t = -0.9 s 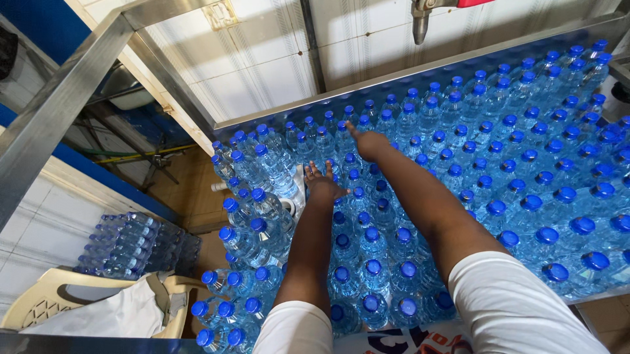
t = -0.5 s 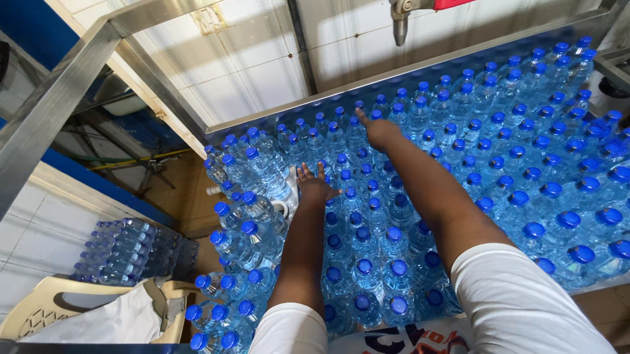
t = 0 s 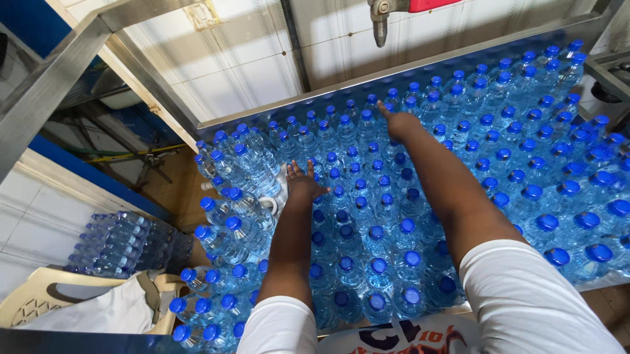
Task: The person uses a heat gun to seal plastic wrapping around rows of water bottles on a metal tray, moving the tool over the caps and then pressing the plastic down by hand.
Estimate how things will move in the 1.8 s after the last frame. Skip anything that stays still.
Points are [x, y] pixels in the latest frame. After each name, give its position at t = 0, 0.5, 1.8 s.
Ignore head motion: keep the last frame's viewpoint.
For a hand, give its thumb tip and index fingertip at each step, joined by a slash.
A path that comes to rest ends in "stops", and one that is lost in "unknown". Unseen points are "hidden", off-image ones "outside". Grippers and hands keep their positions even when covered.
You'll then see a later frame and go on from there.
right hand: [394, 126]/[379, 110] [410, 117]/[398, 110] [469, 107]/[458, 90]

